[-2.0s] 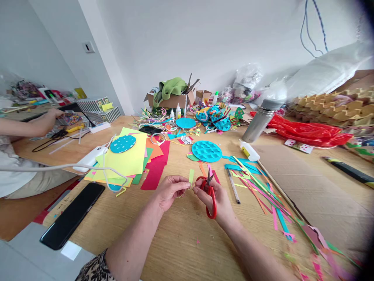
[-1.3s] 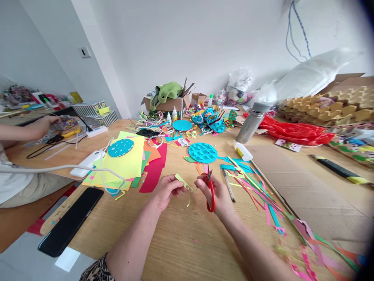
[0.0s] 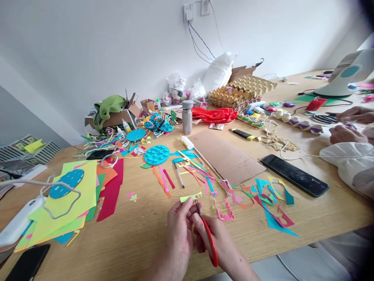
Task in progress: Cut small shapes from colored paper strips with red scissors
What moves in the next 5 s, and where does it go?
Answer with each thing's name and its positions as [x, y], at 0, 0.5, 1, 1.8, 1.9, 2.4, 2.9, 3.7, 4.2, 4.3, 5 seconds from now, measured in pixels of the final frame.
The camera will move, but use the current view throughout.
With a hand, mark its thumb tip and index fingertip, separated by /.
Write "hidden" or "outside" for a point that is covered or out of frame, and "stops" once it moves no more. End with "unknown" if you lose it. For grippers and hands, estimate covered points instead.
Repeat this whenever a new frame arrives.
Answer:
red-handled scissors: [206, 232] [208, 229] [210, 222] [140, 211] [158, 216] [135, 190] [137, 193] [134, 205] stops
small yellow-green paper strip: [187, 198] [190, 204] [176, 198] [107, 188] [108, 189] [120, 193] [122, 194] [111, 190] [113, 190] [113, 190] [117, 191]
left hand: [195, 199]/[194, 201] [197, 204]/[199, 208] [182, 199]/[181, 201] [111, 188]/[112, 190] [112, 189]/[114, 189] [124, 193]/[127, 195] [128, 194]/[129, 197] [116, 189]/[119, 190] [118, 189]/[119, 191] [118, 190]/[119, 192] [122, 191]/[123, 194]
right hand: [191, 217]/[195, 239] [192, 214]/[197, 234] [199, 204]/[199, 224] [137, 201]/[131, 219] [151, 207]/[148, 227] [121, 195]/[127, 190] [123, 195]/[131, 192] [120, 200]/[130, 213] [123, 202]/[133, 212] [123, 204]/[133, 215] [121, 203]/[131, 216]

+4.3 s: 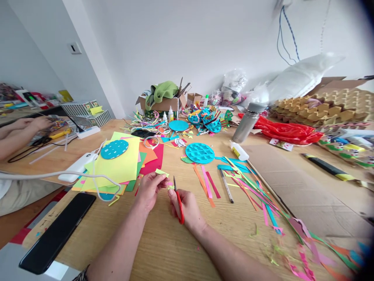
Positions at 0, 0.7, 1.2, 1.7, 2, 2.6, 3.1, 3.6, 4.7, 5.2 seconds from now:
left hand: [168, 175]/[166, 177] [170, 177]/[169, 181] [172, 179]/[171, 183] stops

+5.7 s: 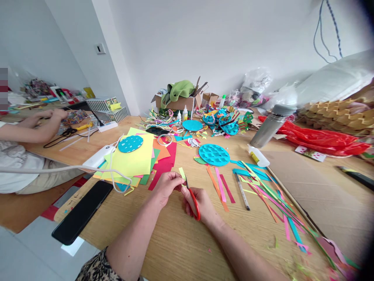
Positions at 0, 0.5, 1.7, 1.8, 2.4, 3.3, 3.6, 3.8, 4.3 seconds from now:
small yellow-green paper strip: [182, 173] [182, 173] [185, 173] [185, 173] [187, 174] [187, 175] [187, 176] stops

